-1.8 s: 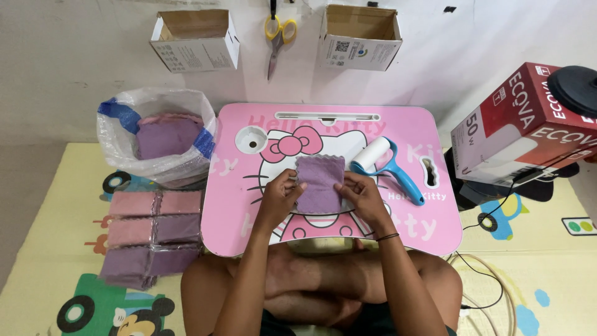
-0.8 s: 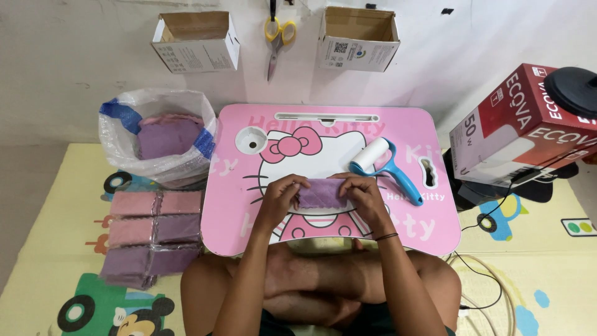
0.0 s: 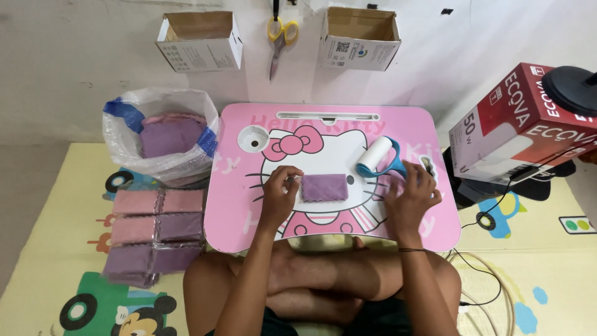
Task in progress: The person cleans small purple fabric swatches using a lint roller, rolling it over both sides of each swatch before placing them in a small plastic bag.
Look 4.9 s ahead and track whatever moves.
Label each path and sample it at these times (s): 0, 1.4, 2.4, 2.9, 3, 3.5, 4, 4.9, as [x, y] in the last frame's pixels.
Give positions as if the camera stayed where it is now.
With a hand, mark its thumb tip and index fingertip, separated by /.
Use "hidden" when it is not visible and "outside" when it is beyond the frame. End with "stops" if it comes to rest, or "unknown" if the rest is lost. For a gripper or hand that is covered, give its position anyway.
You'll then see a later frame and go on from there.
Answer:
blue-handled lint roller: [390, 164] [364, 182] [334, 182] [330, 183] [346, 182] [374, 185] [346, 179] [338, 180]
left hand: [298, 179]/[304, 176] [308, 194]/[314, 179] [289, 191]/[295, 168] [295, 189]/[299, 180] [304, 191]/[308, 188] [311, 192]/[314, 186] [303, 187]/[303, 174] [293, 184]/[303, 173]
right hand: [391, 184]/[402, 161] [385, 181]/[367, 177] [363, 182]/[337, 179] [354, 182]/[334, 179] [369, 182]/[349, 177] [397, 189]/[381, 180] [369, 179]/[352, 173] [358, 180]/[345, 177]

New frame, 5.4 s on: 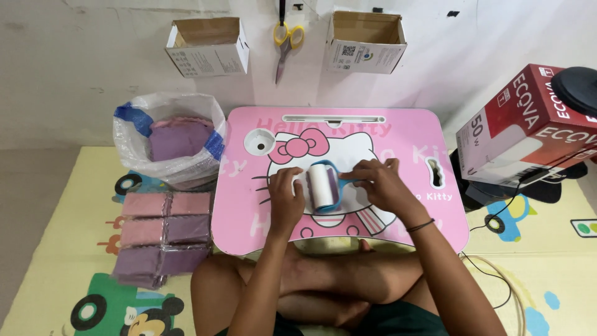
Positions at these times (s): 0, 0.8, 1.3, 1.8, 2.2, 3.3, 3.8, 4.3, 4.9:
purple fabric swatch: [328, 188] [324, 188] [323, 189] [336, 170] [341, 182] [337, 186] [332, 202] [329, 197] [329, 197]
blue-handled lint roller: [337, 183] [329, 186] [389, 168] [389, 168] [388, 166] [370, 185] [367, 189] [337, 192] [342, 177]
left hand: [298, 182]/[306, 172] [293, 180]/[299, 173] [310, 182]/[304, 180] [334, 178]/[323, 159] [314, 193]/[321, 186] [319, 188]/[309, 183] [315, 176]/[318, 167] [296, 173]/[305, 167] [297, 174]/[302, 163]
right hand: [356, 185]/[344, 181] [351, 190]/[336, 184] [400, 185]/[396, 167] [402, 185]/[397, 167] [402, 181]/[397, 165] [392, 192]/[375, 182] [389, 193]/[374, 185] [360, 194]/[343, 189] [364, 188]/[350, 175]

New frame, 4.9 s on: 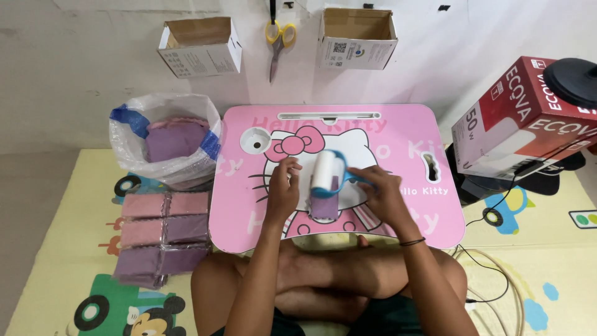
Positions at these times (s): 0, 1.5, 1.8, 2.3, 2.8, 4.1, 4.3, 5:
purple fabric swatch: [325, 199] [325, 199] [306, 182] [331, 176] [314, 171] [347, 173] stops
blue-handled lint roller: [340, 175] [369, 13] stops
left hand: [294, 172]/[299, 161] [303, 165]/[301, 160] [298, 164]/[295, 159] [306, 170]/[307, 160] [317, 182]/[312, 181] [308, 174]/[311, 182] [308, 174]/[311, 182] [308, 174]/[312, 177]
right hand: [361, 184]/[347, 171] [340, 116]/[338, 112] [313, 196]/[331, 184] [352, 156]/[353, 142] [329, 186]/[322, 169] [356, 174]/[346, 150] stops

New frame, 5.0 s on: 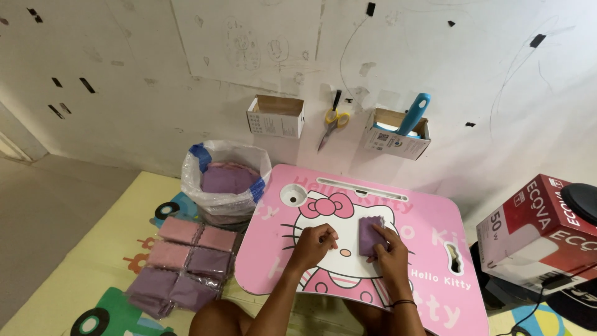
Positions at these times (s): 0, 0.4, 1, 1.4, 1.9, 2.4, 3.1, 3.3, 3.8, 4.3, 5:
small clear plastic bag: hidden hidden hidden [287, 115] [321, 142] [370, 238] [354, 252] [352, 250] [354, 248] stops
left hand: [334, 238]/[336, 241] [316, 199]/[320, 198] [284, 110]/[287, 113] [293, 102]/[286, 104] [324, 141]/[312, 140] [370, 244]/[369, 241] [345, 244]/[345, 248] [341, 243]/[343, 248] [343, 249]/[341, 247] [342, 249]/[340, 248] [344, 252]/[341, 253]
right hand: [377, 248]/[371, 227] [376, 246]/[372, 225] [380, 244]/[376, 223] [379, 244]/[375, 223] [378, 240]/[369, 230] [398, 251]/[361, 236] [369, 248]/[365, 251] [368, 247]/[365, 251] [380, 242]/[371, 247] [377, 243]/[370, 244] [389, 243]/[407, 226]

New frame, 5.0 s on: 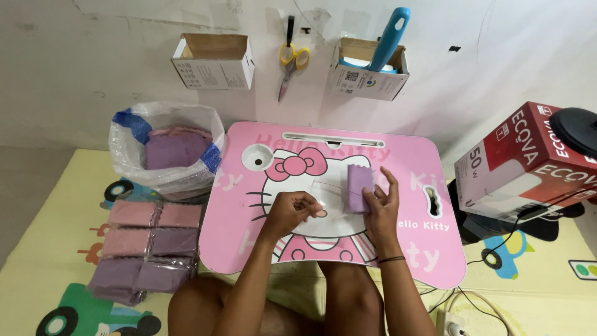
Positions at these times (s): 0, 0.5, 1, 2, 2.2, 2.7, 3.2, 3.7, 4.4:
purple fabric swatch: [360, 189] [349, 171] [336, 188] [347, 198] [348, 201] [347, 206] [340, 203] [337, 208] [330, 209]
left hand: [320, 208]/[318, 209] [322, 211]/[321, 213] [324, 199]/[323, 213] [323, 196]/[329, 207] [325, 198]/[332, 205] [326, 200]/[335, 194] [332, 204]/[333, 185] [328, 197]/[330, 198] [326, 188]/[332, 186]
right hand: [367, 191]/[385, 171] [349, 175]/[356, 146] [336, 192]/[338, 153] [343, 193]/[341, 187] [346, 195]/[342, 189] [344, 203]/[338, 196] [334, 203]/[331, 176] [342, 201]/[334, 174] [338, 200]/[335, 200]

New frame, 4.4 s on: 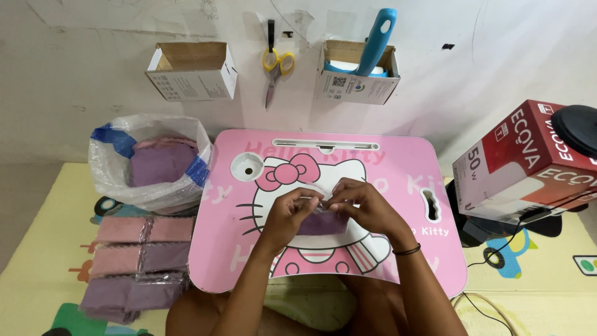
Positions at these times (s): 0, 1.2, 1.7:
purple fabric swatch: [323, 220] [321, 212] [320, 208]
left hand: [317, 200]/[324, 196] [298, 199]/[304, 188] [303, 206]/[303, 198]
right hand: [331, 210]/[328, 211] [343, 198]/[335, 189] [352, 211]/[335, 203]

